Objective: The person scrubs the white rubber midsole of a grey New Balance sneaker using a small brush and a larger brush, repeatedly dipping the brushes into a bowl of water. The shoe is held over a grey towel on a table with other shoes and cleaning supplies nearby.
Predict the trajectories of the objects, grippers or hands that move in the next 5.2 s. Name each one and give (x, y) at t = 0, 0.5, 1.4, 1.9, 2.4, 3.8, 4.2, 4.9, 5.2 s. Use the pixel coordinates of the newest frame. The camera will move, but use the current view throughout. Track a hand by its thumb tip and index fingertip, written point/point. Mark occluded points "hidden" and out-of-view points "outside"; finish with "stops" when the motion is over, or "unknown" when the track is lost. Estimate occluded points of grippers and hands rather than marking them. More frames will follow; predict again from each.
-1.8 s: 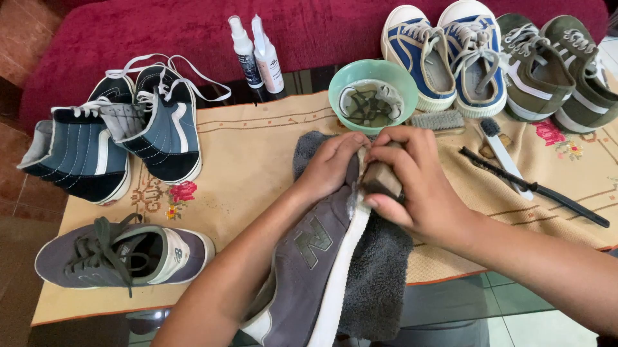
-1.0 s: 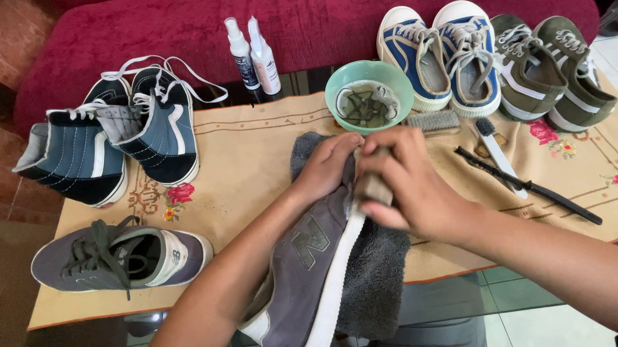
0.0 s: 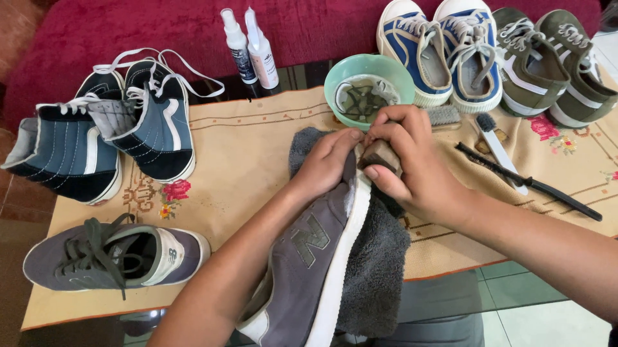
wooden block brush with dark bristles: (381, 154) (374, 171) (366, 252) (364, 235) (360, 249) (372, 172) (379, 150) (363, 225) (377, 157)
right hand: (369, 169)/(369, 138) (358, 196)/(358, 159) (359, 302)/(343, 263) (350, 285)/(341, 242) (348, 302)/(334, 259) (362, 192)/(354, 157) (368, 161)/(364, 133) (352, 277)/(338, 233) (364, 175)/(357, 144)

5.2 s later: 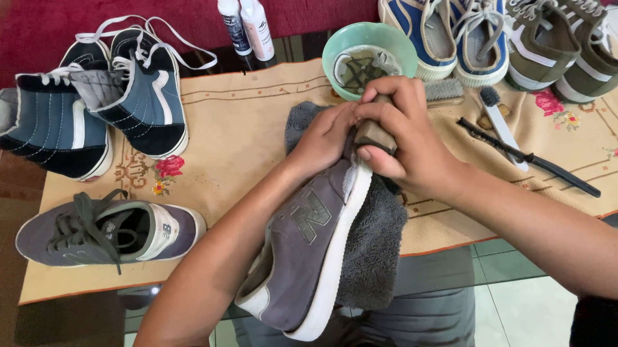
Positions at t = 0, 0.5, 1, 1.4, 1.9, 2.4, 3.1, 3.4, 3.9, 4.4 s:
wooden block brush with dark bristles: (376, 130) (375, 140) (372, 151) (377, 128) (377, 135) (375, 157) (374, 126) (372, 148) (374, 139) (368, 168)
right hand: (362, 149)/(355, 116) (362, 165)/(350, 127) (364, 178)/(347, 142) (363, 153)/(354, 115) (368, 160)/(353, 126) (370, 189)/(350, 152) (359, 148)/(360, 107) (360, 181)/(358, 132) (360, 167)/(358, 122) (362, 202)/(349, 161)

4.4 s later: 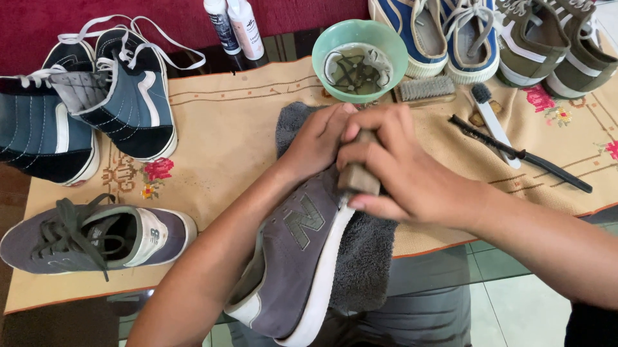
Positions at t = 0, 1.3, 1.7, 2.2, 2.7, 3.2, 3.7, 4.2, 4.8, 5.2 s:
wooden block brush with dark bristles: (360, 169) (369, 149) (376, 122) (377, 128) (367, 195) (358, 223) (366, 187) (369, 182) (369, 194) (369, 202)
right hand: (355, 204)/(341, 162) (358, 181)/(351, 138) (358, 142)/(362, 103) (359, 151)/(360, 115) (349, 247)/(339, 207) (340, 281)/(326, 239) (349, 225)/(337, 187) (348, 221)/(337, 178) (352, 246)/(332, 207) (360, 255)/(337, 217)

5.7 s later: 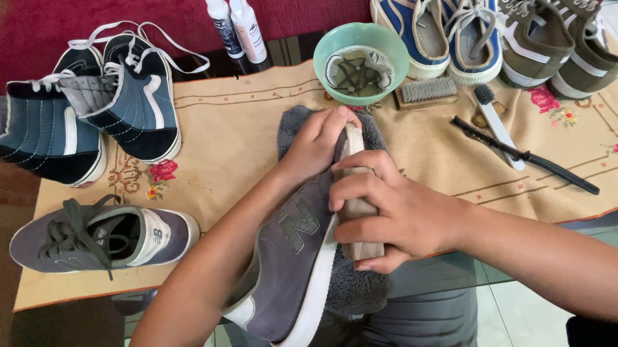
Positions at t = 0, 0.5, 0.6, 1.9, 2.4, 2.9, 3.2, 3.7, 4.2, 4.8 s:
wooden block brush with dark bristles: (359, 214) (362, 205) (368, 158) (423, 171) stops
thin black long-handled brush: (525, 156) (525, 156) (525, 156) (525, 156) (514, 149) (403, 134) (382, 139) (363, 146) (365, 147) (369, 146)
left hand: (344, 106)/(359, 131) (344, 107)/(359, 131) (347, 110)/(358, 130) (335, 108)/(349, 132) (338, 107)/(351, 133) (346, 109)/(358, 134) (349, 111)/(361, 139) (359, 116)/(364, 142) (359, 117)/(366, 142) (362, 117)/(353, 143)
right hand: (357, 270)/(338, 239) (362, 260)/(341, 229) (361, 188)/(354, 156) (491, 105)/(499, 115) (493, 148)/(494, 144) (420, 151)/(390, 142) (403, 153)/(388, 138) (388, 115)/(381, 112) (386, 120)/(377, 114) (379, 118)/(376, 118)

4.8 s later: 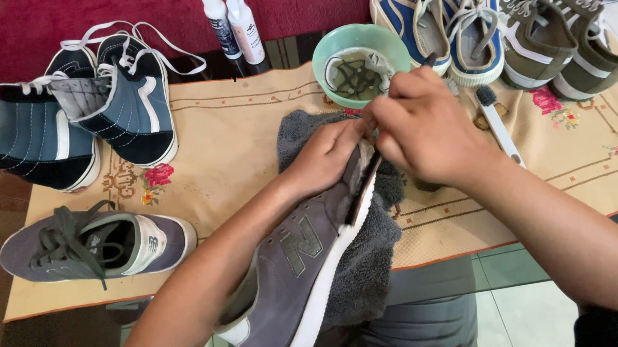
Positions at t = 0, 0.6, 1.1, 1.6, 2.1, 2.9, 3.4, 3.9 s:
thin black long-handled brush: (378, 156) (371, 182) (372, 149) (372, 140) (369, 170) (373, 155) (371, 180) (377, 160)
left hand: (363, 120)/(354, 146) (365, 132)/(359, 151) (360, 124)/(353, 148) (361, 121)/(353, 145) (359, 142)/(358, 150) (360, 125)/(352, 149) (360, 123)/(353, 145) (358, 120)/(357, 144)
right hand: (381, 121)/(378, 121) (362, 162)/(365, 162) (362, 131)/(368, 127) (366, 121)/(367, 116) (357, 155)/(361, 155) (362, 141)/(372, 137) (344, 184)/(361, 171) (362, 145)/(381, 146)

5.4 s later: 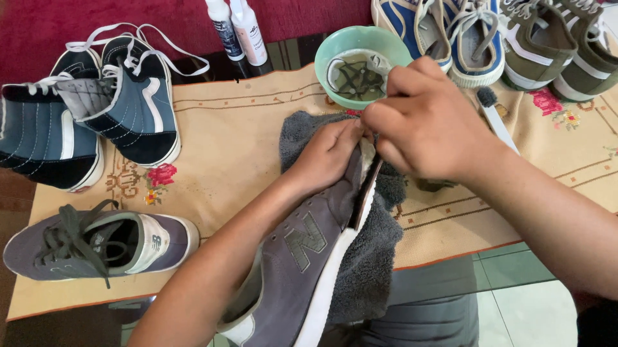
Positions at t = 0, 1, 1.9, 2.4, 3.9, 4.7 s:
thin black long-handled brush: (382, 152) (388, 125) (377, 139) (378, 138) (374, 173) (368, 188)
left hand: (362, 120)/(359, 144) (362, 123)/(367, 147) (363, 123)/(360, 146) (364, 124)/(357, 146) (357, 119)/(351, 143) (349, 122)/(356, 140)
right hand: (375, 125)/(385, 128) (388, 105)/(382, 106) (370, 118)/(373, 122) (373, 120)/(379, 122) (370, 145)/(375, 157) (356, 171)/(377, 181)

